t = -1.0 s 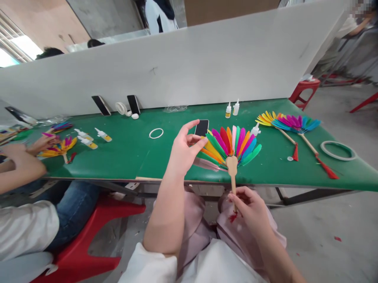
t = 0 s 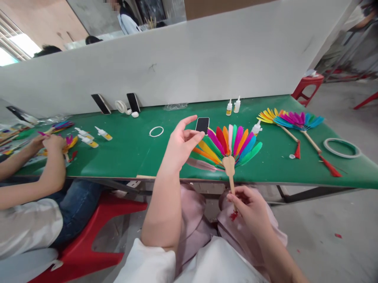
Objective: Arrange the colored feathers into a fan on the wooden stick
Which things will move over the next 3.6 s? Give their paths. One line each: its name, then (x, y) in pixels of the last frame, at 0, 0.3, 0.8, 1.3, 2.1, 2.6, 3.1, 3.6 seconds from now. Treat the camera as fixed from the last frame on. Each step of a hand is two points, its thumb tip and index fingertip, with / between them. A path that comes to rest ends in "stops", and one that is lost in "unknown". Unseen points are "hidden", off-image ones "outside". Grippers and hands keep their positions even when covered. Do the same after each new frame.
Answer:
multicolored feather fan with wooden handle: (229, 156) (230, 156) (230, 156) (236, 166) (221, 163) (234, 166) (231, 168) (229, 169)
left hand: (204, 133)/(197, 117) (204, 136)/(198, 118) (200, 132)/(196, 120) (226, 182)/(225, 170) (228, 178)/(237, 189) (238, 184)/(242, 203) (237, 183)/(240, 201) (234, 182)/(240, 187)
right hand: (228, 194)/(229, 196) (229, 194)/(229, 195) (230, 194)/(230, 193) (237, 189)/(233, 177) (243, 183)/(239, 181) (238, 172)/(238, 178) (236, 172)/(239, 181) (267, 156)/(260, 155)

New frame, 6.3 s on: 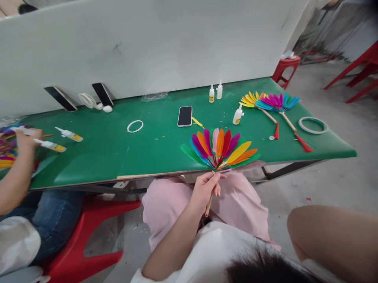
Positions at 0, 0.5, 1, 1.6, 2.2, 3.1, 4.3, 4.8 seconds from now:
multicolored feather fan with wooden handle: (217, 160) (213, 158) (208, 160) (209, 160) (209, 157) (212, 164) stops
left hand: (220, 173)/(226, 180) (214, 170)/(225, 176) (211, 170)/(217, 188) (212, 171)/(220, 182) (217, 174)/(218, 171) (214, 172)/(216, 190) stops

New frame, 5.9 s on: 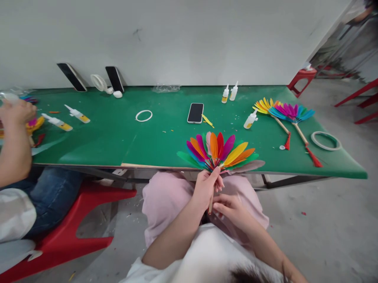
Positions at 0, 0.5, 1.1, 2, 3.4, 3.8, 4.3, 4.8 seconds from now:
multicolored feather fan with wooden handle: (216, 160) (228, 158) (219, 150) (221, 155) (219, 161) (210, 153) (203, 144) hidden
left hand: (219, 167)/(222, 184) (223, 181)/(221, 170) (221, 172)/(220, 163) (221, 171)/(219, 166) (205, 131)/(205, 121) (206, 130)/(209, 116) (190, 117)/(192, 108) (193, 115)/(192, 113)
right hand: (214, 204)/(211, 209) (219, 196)/(219, 200) (219, 191)/(221, 192) unknown

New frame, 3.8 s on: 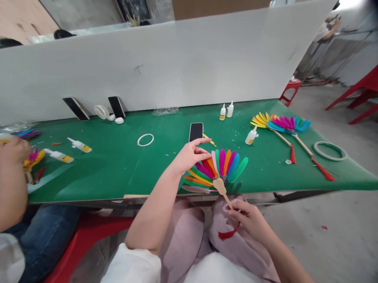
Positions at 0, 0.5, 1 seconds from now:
multicolored feather fan with wooden handle: (217, 178) (209, 169) hidden
left hand: (212, 156)/(212, 141) (194, 143)/(194, 133) (196, 139)/(195, 137)
right hand: (229, 211)/(225, 211) (221, 199)/(219, 201) unknown

